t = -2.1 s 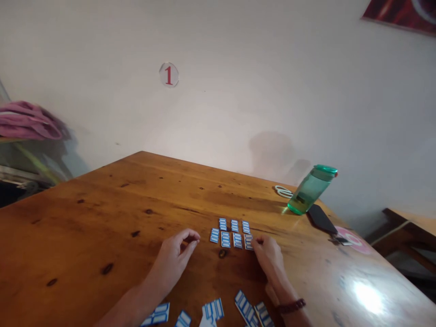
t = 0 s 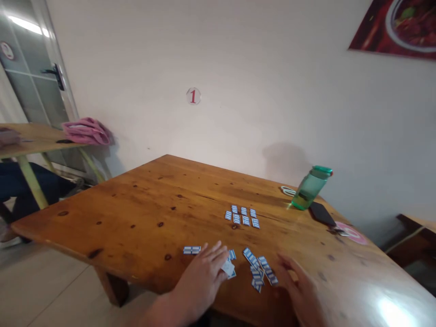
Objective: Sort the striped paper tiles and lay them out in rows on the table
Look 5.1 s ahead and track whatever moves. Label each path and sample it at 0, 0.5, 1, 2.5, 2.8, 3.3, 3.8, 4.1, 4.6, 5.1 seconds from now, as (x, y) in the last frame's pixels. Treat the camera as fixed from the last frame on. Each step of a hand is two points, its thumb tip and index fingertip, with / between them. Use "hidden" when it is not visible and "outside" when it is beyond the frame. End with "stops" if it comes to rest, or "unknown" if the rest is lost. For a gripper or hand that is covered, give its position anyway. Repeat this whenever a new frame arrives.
blue striped paper tile: (231, 255) (231, 255) (231, 255) (231, 255) (231, 255) (231, 255) (231, 255) (231, 255) (231, 255) (215, 253)
blue striped paper tile: hidden hidden hidden (235, 276) (233, 275) (232, 276) (228, 277) (225, 278) (224, 287) (224, 287)
striped paper tile with white back: (228, 268) (220, 265) (211, 264) (210, 267) stops
blue grid-striped paper tile: (258, 281) (257, 281) (240, 287) (240, 286) (238, 285) (237, 285) (235, 285) (235, 288) (242, 290) (242, 290)
long blue striped paper tile: (268, 271) (265, 266) (248, 267) (261, 275) stops
left hand: (224, 275)/(233, 253) (222, 313)/(227, 268) (211, 312)/(221, 274) (221, 314)/(239, 278) (219, 320)/(238, 281) outside/(236, 284) outside/(234, 286) outside/(231, 290) outside/(216, 296) outside
right hand: (281, 265)/(275, 256) (263, 299)/(254, 276) (248, 306)/(236, 284) (247, 311)/(245, 277) (244, 316)/(243, 286) (243, 316)/(240, 285) (241, 315)/(231, 281) (242, 317)/(233, 283) (249, 262)/(240, 249) (222, 250)/(218, 250)

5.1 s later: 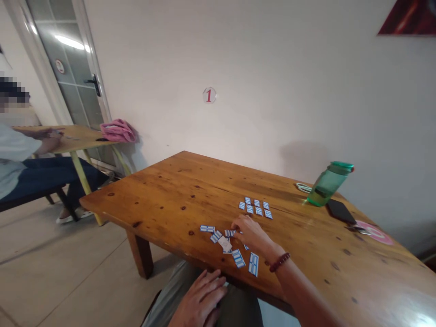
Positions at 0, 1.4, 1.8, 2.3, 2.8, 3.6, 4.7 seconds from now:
blue striped paper tile: (230, 233) (248, 232) (273, 267) (273, 278) (266, 282) (247, 285) hidden
blue striped paper tile: (238, 259) (238, 259) (240, 262) (235, 271) (235, 268) (245, 286) (237, 281)
left hand: (212, 306)/(228, 291) (226, 291)/(241, 278) (236, 278)/(244, 266) (233, 272)/(241, 276) (237, 269)/(233, 268) (248, 281)/(243, 287) (244, 276)/(246, 280)
right hand: (236, 232)/(233, 232) (250, 234)/(248, 238) (270, 268)/(270, 278) (273, 280)/(269, 281) (265, 283)/(261, 288) (248, 284)/(248, 296) (246, 263)/(249, 274)

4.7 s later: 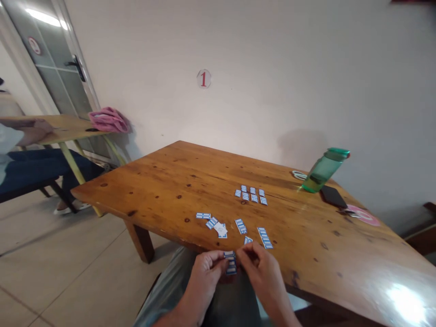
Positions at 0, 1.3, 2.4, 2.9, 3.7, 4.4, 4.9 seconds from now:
blue striped paper tile: (230, 263) (218, 252) (224, 257) (224, 256) (209, 262) (206, 263) (206, 265)
blue striped paper tile: (240, 226) (237, 234) (226, 254) (224, 254) hidden hidden hidden
left hand: (237, 258)/(239, 261) (222, 248)/(226, 249) (230, 255)/(233, 252) (230, 260)/(232, 256) (213, 257)/(214, 257) (211, 259)/(213, 258) (209, 261)/(210, 259)
right hand: (240, 246)/(242, 256) (238, 233)/(241, 246) (230, 255)/(234, 267) (227, 259)/(230, 273) (221, 231)/(219, 231) (223, 234)/(217, 231) (218, 232)/(215, 231)

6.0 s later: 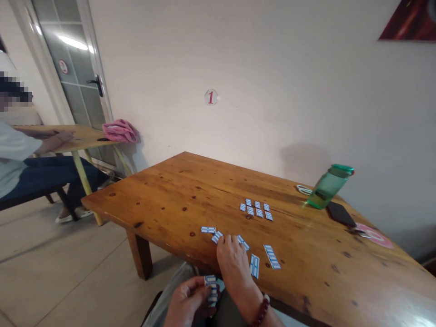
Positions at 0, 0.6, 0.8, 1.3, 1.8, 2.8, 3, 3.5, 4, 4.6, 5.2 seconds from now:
blue striped paper tile: (211, 289) (211, 283) (211, 281) (211, 283) (213, 289) (215, 299) (220, 307) outside outside outside outside
striped paper tile with white back: hidden (238, 239) (238, 245) (226, 280) (218, 292) (214, 299) hidden hidden hidden hidden hidden
right hand: (228, 249)/(221, 246) (241, 236)/(241, 243) (239, 246)/(239, 251) (230, 275)/(232, 285) (221, 284)/(226, 297) (216, 299)/(219, 306) (223, 306)/(226, 318) (230, 326)/(224, 324) outside outside outside

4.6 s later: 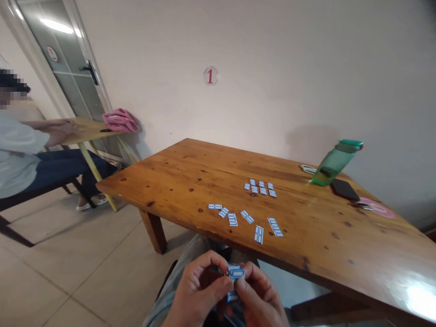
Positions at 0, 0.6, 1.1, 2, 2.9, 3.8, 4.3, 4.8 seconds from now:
blue striped paper tile: (235, 279) (235, 289) (235, 275) (217, 249) (216, 248) (216, 248) (222, 255) (223, 257)
blue striped paper tile: (233, 220) (233, 220) (233, 220) (233, 220) (233, 230) (236, 248) (237, 266) (236, 265)
left hand: (234, 275)/(229, 277) (233, 274)/(231, 279) (232, 266)/(232, 263) (218, 247)/(217, 251) (217, 245)/(216, 250) (217, 246)/(215, 252) (224, 250)/(222, 256) (227, 252)/(223, 259)
right hand: (239, 279)/(240, 287) (241, 286)/(240, 293) (240, 274)/(240, 281) (233, 245)/(235, 229) (237, 249)/(234, 234) (243, 252)/(239, 249) (241, 259)/(239, 263) (238, 259)/(239, 264)

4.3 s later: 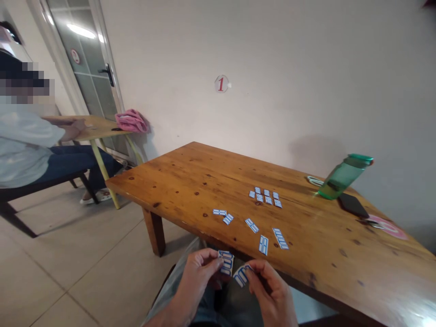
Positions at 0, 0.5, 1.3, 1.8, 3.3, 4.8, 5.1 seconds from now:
blue striped paper tile: (226, 263) (228, 265) (226, 264) (228, 265) (231, 268) (231, 232) (229, 232)
blue striped paper tile: (242, 275) (241, 274) (242, 274) (229, 266) hidden hidden hidden
left hand: (229, 258)/(226, 263) (232, 260)/(226, 266) (230, 259)/(226, 265) (228, 261)/(226, 266) (235, 266)/(235, 272) (226, 232)/(231, 234) (225, 230)/(229, 233)
right hand: (246, 268)/(244, 272) (243, 268)/(243, 273) (247, 269)/(246, 269) (241, 269)/(241, 276) (233, 271)/(225, 264) (237, 231)/(236, 238) (236, 232)/(232, 233)

